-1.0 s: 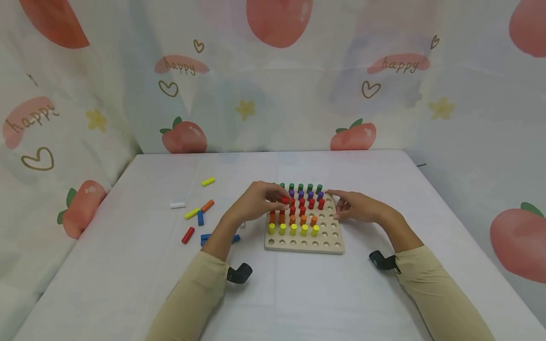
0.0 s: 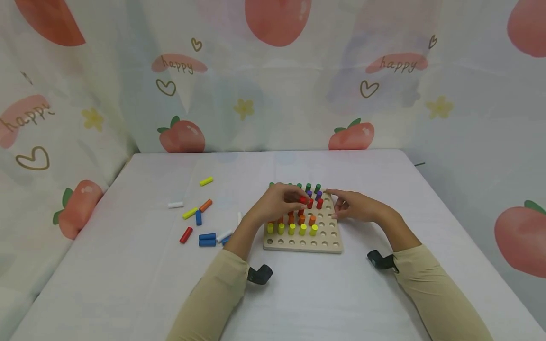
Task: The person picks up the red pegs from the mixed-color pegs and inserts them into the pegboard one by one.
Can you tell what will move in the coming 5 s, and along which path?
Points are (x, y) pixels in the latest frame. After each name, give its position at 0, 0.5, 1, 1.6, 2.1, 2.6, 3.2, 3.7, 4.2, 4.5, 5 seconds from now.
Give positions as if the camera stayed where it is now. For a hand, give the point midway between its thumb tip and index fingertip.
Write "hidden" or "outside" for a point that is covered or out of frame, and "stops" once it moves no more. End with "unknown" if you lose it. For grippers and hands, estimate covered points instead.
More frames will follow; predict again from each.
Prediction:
red peg: (303, 200) (311, 201) (314, 204) (314, 206) (315, 207) (314, 208) stops
left hand: (316, 203) (325, 204) (326, 207) (325, 208) (325, 211) (325, 211) (324, 211) (325, 211) (325, 210) (324, 209) (306, 209)

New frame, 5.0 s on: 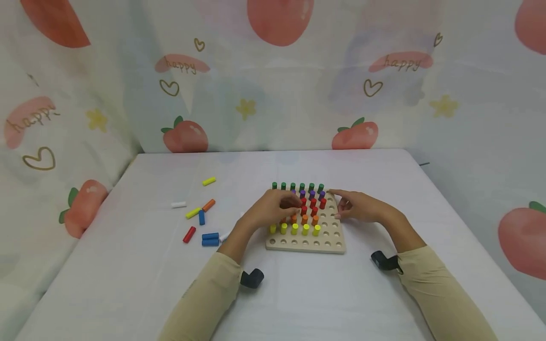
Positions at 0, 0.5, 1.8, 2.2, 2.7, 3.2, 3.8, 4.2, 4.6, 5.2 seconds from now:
red peg: (189, 234) (189, 234) (189, 234) (189, 234) (187, 234) (186, 232) (186, 231) (187, 229) (188, 224) (188, 218)
left hand: (309, 208) (291, 206) (224, 214) (207, 227) (204, 233) (199, 233) (203, 230) (202, 231) (202, 227) (202, 221)

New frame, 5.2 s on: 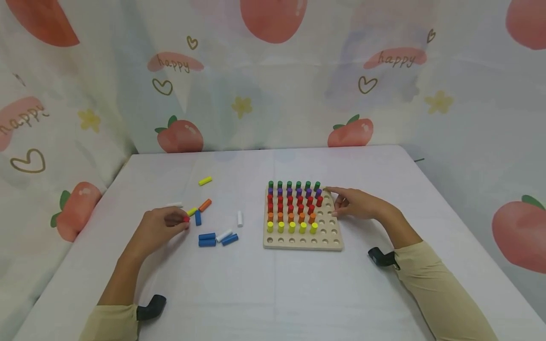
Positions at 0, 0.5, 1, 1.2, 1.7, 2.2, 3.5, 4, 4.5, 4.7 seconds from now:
red peg: (185, 219) (194, 212) (213, 204) (225, 202) (246, 202) (266, 198) (295, 197) (311, 197) (320, 199) (323, 200)
left hand: (199, 222) (208, 217) (227, 208) (239, 206) (260, 205) (277, 200) (306, 199) (323, 200) (331, 202) (334, 203)

